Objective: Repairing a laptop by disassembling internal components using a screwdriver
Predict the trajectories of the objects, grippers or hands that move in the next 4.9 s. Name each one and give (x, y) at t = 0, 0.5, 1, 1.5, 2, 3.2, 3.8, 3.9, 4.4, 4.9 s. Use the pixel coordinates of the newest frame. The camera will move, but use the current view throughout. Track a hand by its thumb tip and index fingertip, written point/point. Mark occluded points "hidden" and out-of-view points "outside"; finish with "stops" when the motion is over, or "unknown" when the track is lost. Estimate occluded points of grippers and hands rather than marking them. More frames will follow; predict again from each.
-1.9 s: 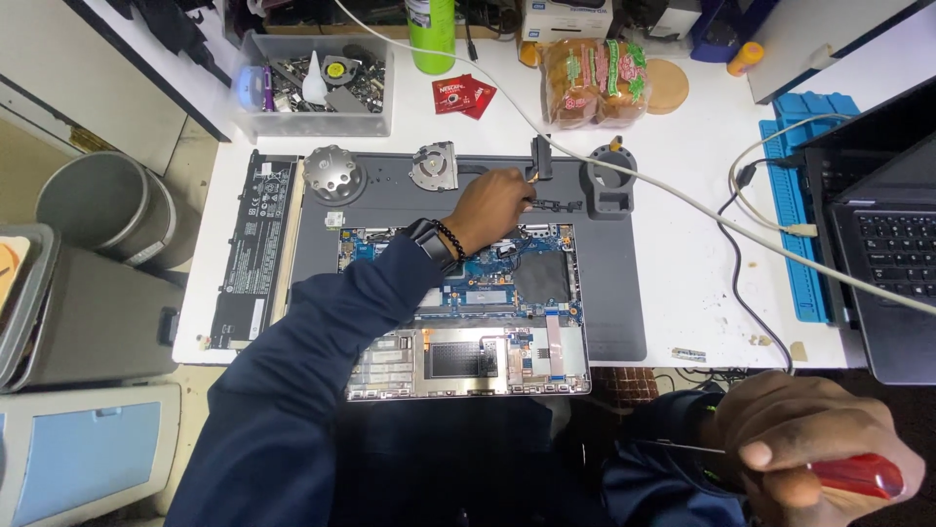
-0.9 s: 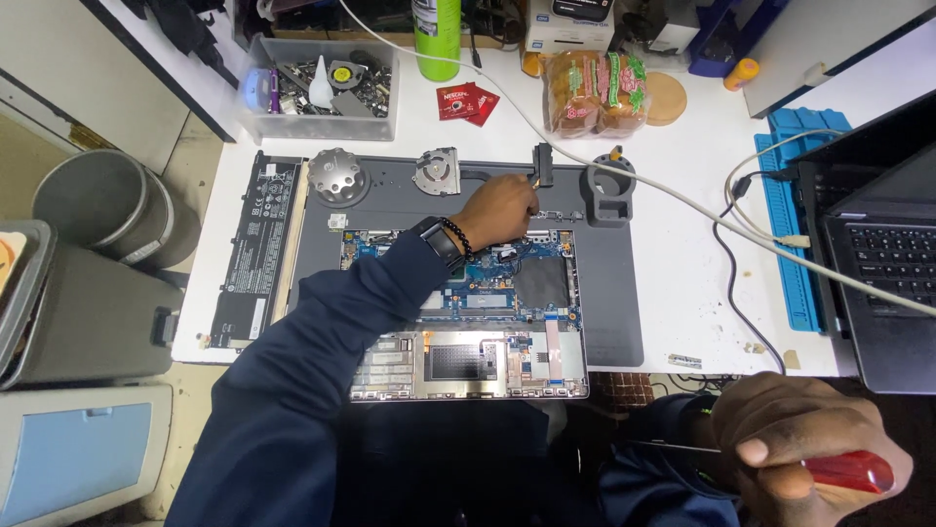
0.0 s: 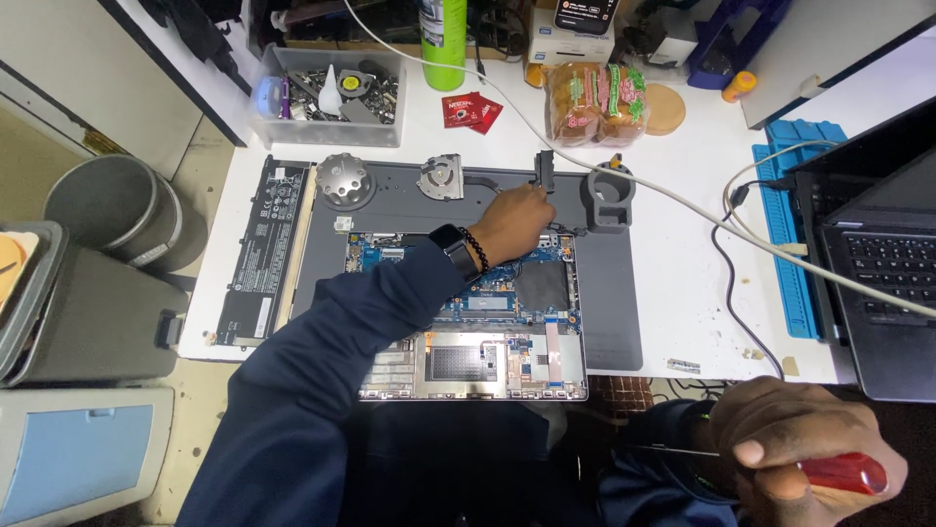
red-handled screwdriver: (790, 464) (796, 467) (789, 463) (767, 451) (722, 441) (402, 286) (379, 267) (378, 269) (362, 276) (310, 275)
left hand: (523, 220)/(533, 227) (526, 214)/(530, 226) (533, 221)/(541, 224) (530, 229)/(553, 220) (533, 225)/(541, 233) (359, 339)/(385, 316) (350, 332)/(363, 297) (350, 333)/(364, 299) (344, 346)/(350, 310) (313, 355)/(309, 315)
right hand: (778, 474)/(744, 446) (782, 476)/(750, 449) (775, 474)/(743, 445) (755, 465)/(728, 431) (701, 448)/(691, 426) (611, 124)/(619, 112) (617, 14)/outside (631, 4)/outside (607, 2)/outside (601, 57)/(606, 26)

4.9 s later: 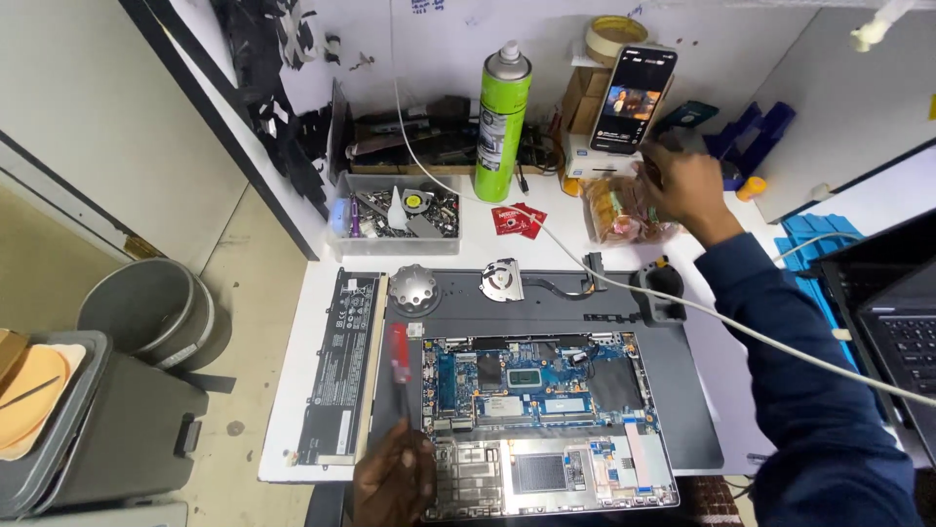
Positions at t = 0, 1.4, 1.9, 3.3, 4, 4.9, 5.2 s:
red-handled screwdriver: (402, 378) (546, 483) outside outside outside outside outside
left hand: (409, 461)/(405, 419) outside/(495, 518) (464, 465)/(458, 440) (480, 421)/(482, 415) (484, 422)/(483, 415) stops
right hand: (640, 170)/(641, 145) outside/(521, 492) outside outside outside outside outside

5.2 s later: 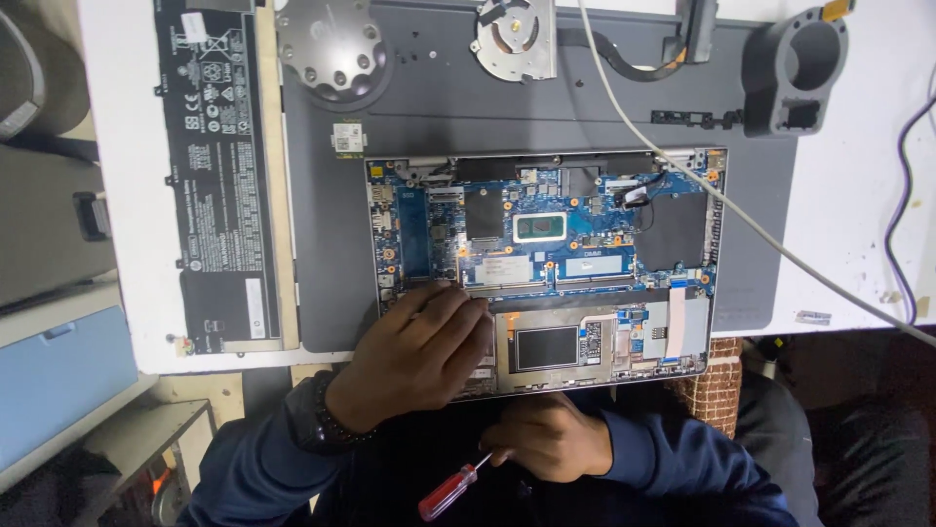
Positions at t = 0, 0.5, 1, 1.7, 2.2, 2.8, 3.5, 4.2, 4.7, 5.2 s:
red-handled screwdriver: (474, 470) (474, 468) (473, 458) (462, 435) (458, 420) (460, 420) (458, 418) (466, 440) (460, 438) (447, 449)
left hand: (489, 334)/(484, 322) (487, 336)/(486, 319) (478, 323)/(485, 313) (483, 317)/(475, 315) (480, 324)/(472, 317) (477, 326)/(473, 316) (478, 320)/(470, 319) (484, 317)/(482, 309) (428, 336)/(412, 334) (371, 301)/(385, 266)
right hand: (495, 458)/(484, 441) (497, 450)/(488, 441) (508, 440)/(492, 430) (506, 425)/(488, 408) (504, 421)/(484, 402) (509, 423)/(487, 405) (511, 424)/(486, 407) (511, 441)/(489, 427) (501, 443)/(476, 424) (468, 447)/(458, 435)

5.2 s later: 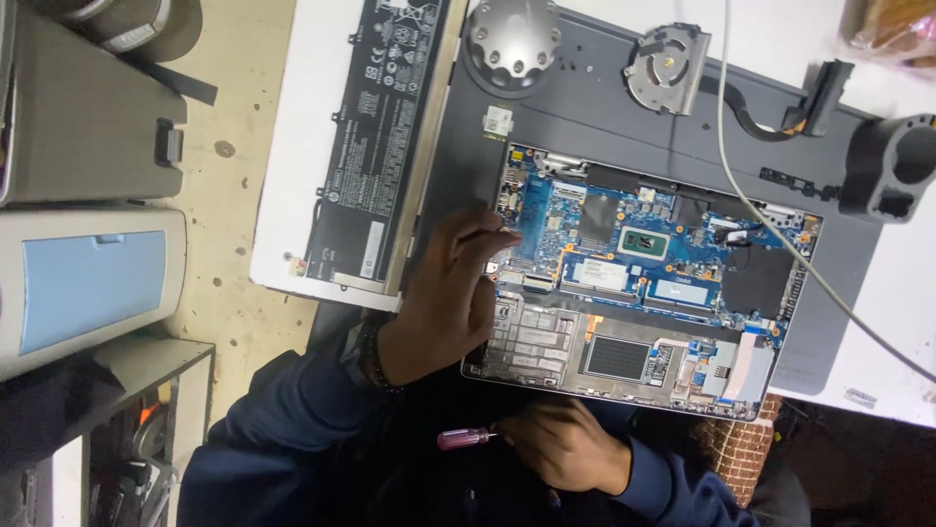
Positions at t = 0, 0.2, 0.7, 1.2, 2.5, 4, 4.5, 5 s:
red-handled screwdriver: (487, 435) (477, 432) (471, 430) (471, 429) (502, 478) (637, 272) (579, 352) (551, 352)
left hand: (482, 269)/(514, 238) (479, 266)/(512, 236) (472, 263)/(502, 228) (464, 268)/(499, 223) (460, 282)/(503, 264) (493, 400)/(511, 375) (498, 343)/(509, 327) (491, 331)/(510, 316)
right hand: (508, 438)/(500, 425) (502, 436)/(492, 422) (507, 435)/(491, 421) (506, 434)/(493, 423) (529, 476)/(515, 465) (622, 259)/(648, 196) (547, 349)/(613, 330) (559, 339)/(585, 327)

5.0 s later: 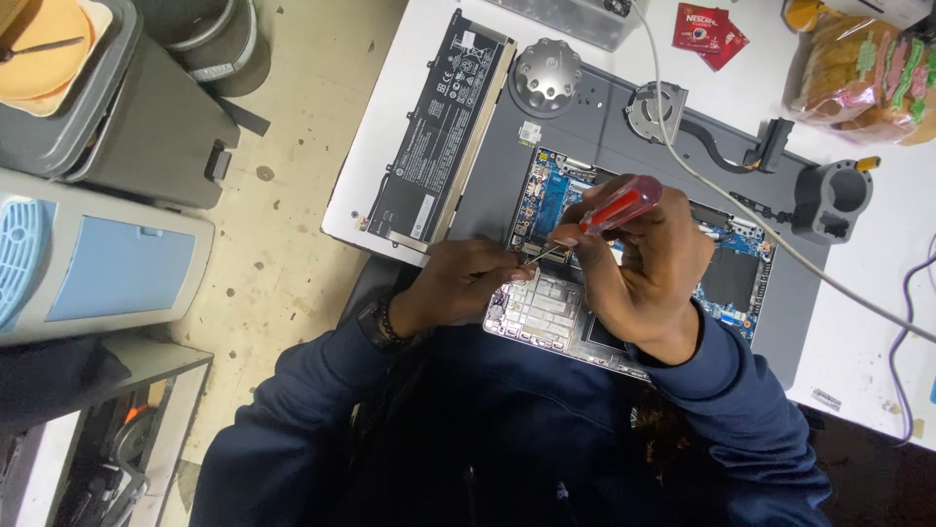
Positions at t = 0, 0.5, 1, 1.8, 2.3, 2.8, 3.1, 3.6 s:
red-handled screwdriver: (581, 230) (585, 239) (584, 265) (578, 258) (555, 266) (607, 291) (586, 258) (633, 297)
left hand: (520, 274)/(534, 271) (520, 279)/(525, 273) (522, 280)/(524, 281) (507, 272)/(523, 263) (512, 275)/(527, 277) (536, 285)/(552, 276) (551, 290)/(546, 264) (550, 287)/(569, 278)
right hand: (587, 221)/(605, 207) (590, 229)/(606, 217) (581, 264)/(589, 242) (636, 239)/(604, 219) (649, 258)/(620, 281) (668, 304)/(612, 330) (608, 330)/(625, 226) (662, 278)/(652, 222)

